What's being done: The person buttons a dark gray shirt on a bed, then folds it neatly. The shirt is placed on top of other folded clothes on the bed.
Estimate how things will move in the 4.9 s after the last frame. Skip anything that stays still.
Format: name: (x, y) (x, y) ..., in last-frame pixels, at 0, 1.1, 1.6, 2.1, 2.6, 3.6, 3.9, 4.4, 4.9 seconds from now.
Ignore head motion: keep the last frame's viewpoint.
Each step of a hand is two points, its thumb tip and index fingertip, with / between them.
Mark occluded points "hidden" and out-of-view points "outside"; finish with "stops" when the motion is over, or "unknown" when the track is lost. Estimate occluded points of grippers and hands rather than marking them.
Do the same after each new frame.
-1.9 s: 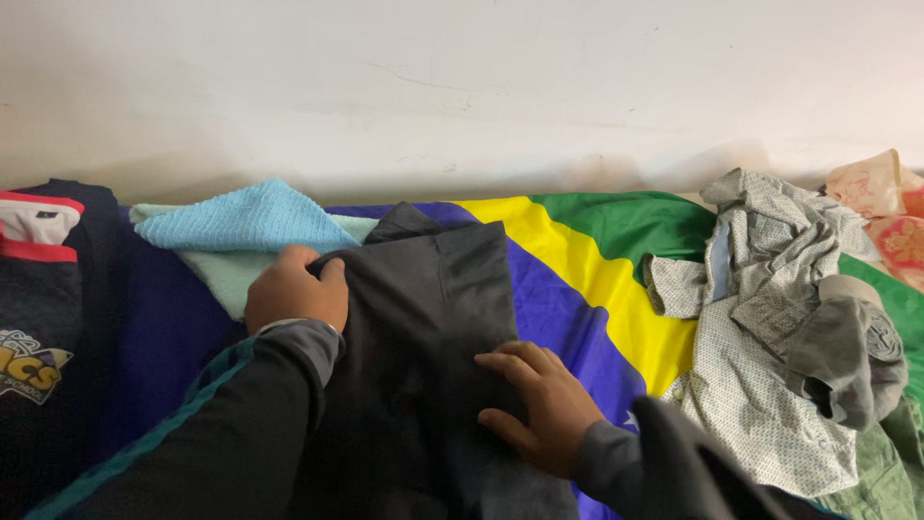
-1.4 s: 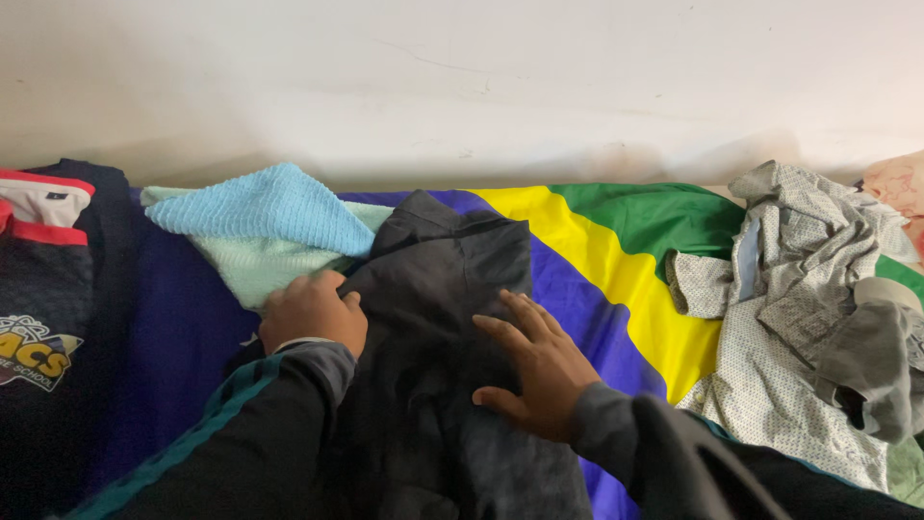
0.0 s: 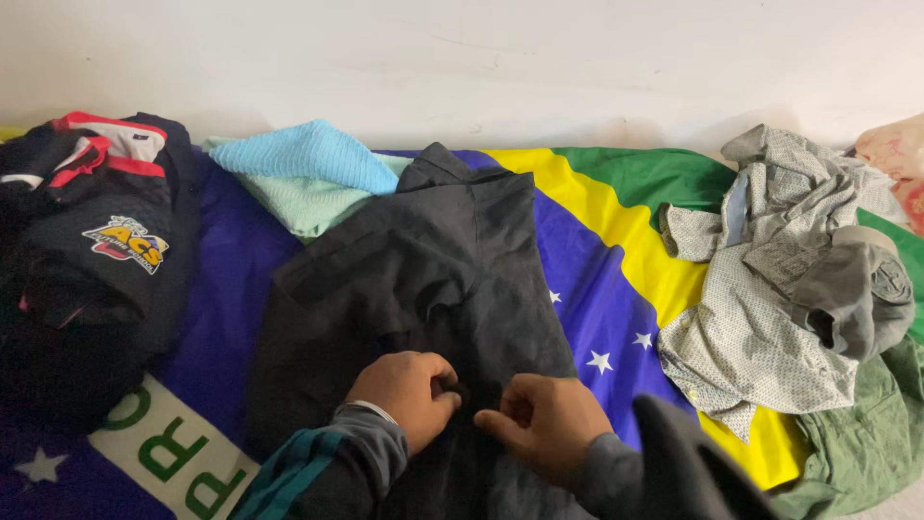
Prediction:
dark gray shirt: (440, 354) (453, 349) (454, 350) (453, 351) (454, 348) (430, 341) (429, 337) stops
left hand: (453, 397)/(446, 381) (451, 440)/(468, 387) (452, 462)/(456, 386) (448, 454)/(451, 389) (453, 475)/(450, 394) (405, 447)/(386, 386) (410, 444)/(386, 386) (407, 443)/(368, 376) (409, 443)/(378, 394)
right hand: (484, 427)/(513, 424) (477, 474)/(501, 459) (474, 454)/(500, 462) (471, 451)/(493, 457) (483, 444)/(492, 431) (453, 423)/(422, 394) stops

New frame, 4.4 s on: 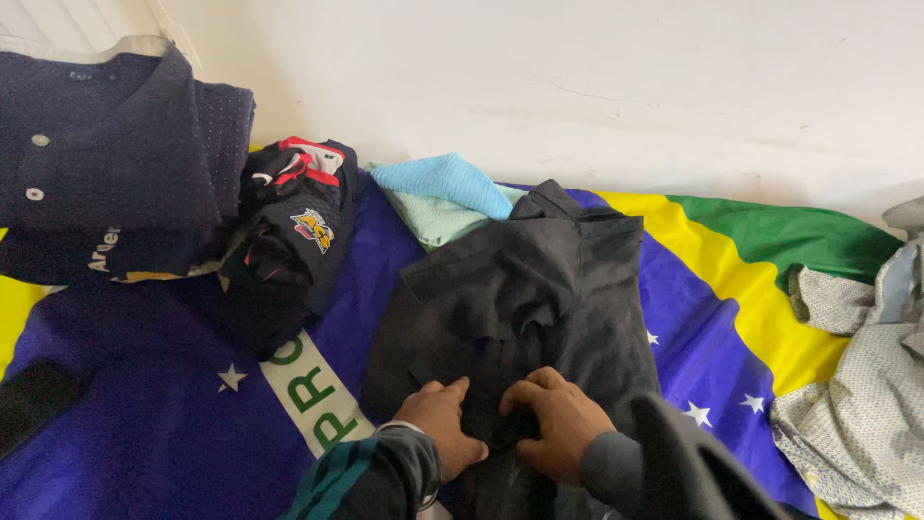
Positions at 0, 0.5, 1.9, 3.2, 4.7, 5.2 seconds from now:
left hand: (483, 452)/(457, 383) (485, 452)/(464, 402) (491, 451)/(483, 391) (502, 423)/(479, 378) (440, 414)/(442, 373) (444, 404)/(447, 389)
right hand: (524, 450)/(506, 409) (528, 447)/(508, 407) (516, 414)/(528, 414) (526, 435)/(528, 425) (534, 446)/(524, 392) (534, 475)/(520, 419)

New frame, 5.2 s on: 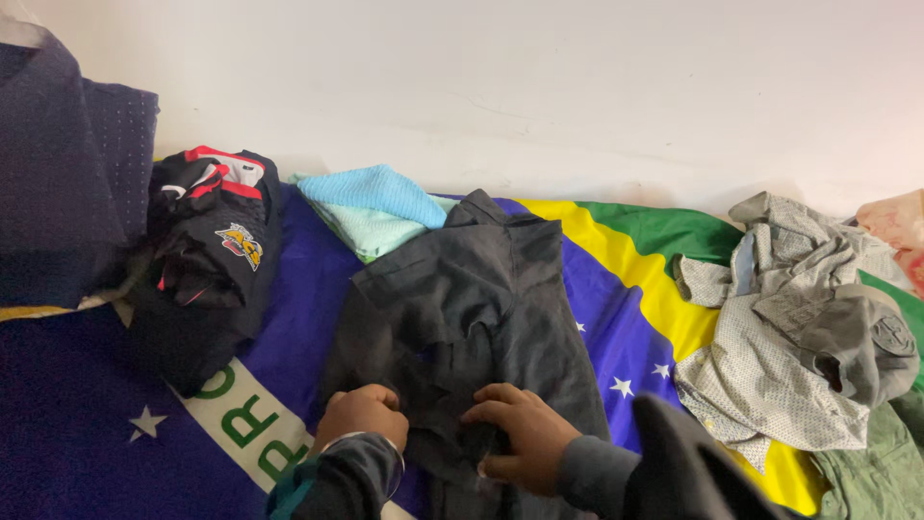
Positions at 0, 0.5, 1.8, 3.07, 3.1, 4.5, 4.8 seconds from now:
dark gray shirt: (469, 368) (469, 365) (510, 357) (502, 370) (502, 369) (499, 379) (499, 377)
left hand: (388, 418)/(389, 403) (405, 393)/(374, 373) (516, 447)/(509, 466) (469, 519)/(454, 480) (469, 519)/(454, 480) (454, 337)/(434, 321) (445, 340)/(435, 330)
right hand: (485, 471)/(465, 420) (489, 459)/(472, 421) (581, 445)/(564, 429) outside/(563, 499) outside/(564, 497) (551, 407)/(551, 381) (546, 347)/(540, 326)

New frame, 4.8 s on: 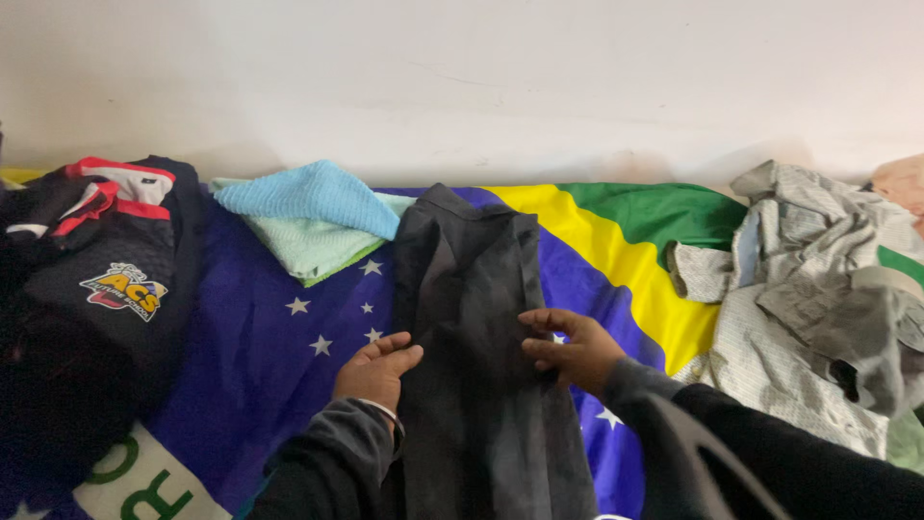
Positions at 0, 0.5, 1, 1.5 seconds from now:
dark gray shirt: (479, 383) (486, 384) (489, 387) (495, 395)
left hand: (416, 349)/(407, 336) (406, 376)/(407, 374) (431, 338)/(413, 316) (488, 316)/(475, 281)
right hand: (529, 347)/(524, 321) (515, 262)/(506, 250) (500, 281)/(507, 259) (484, 350)/(475, 301)

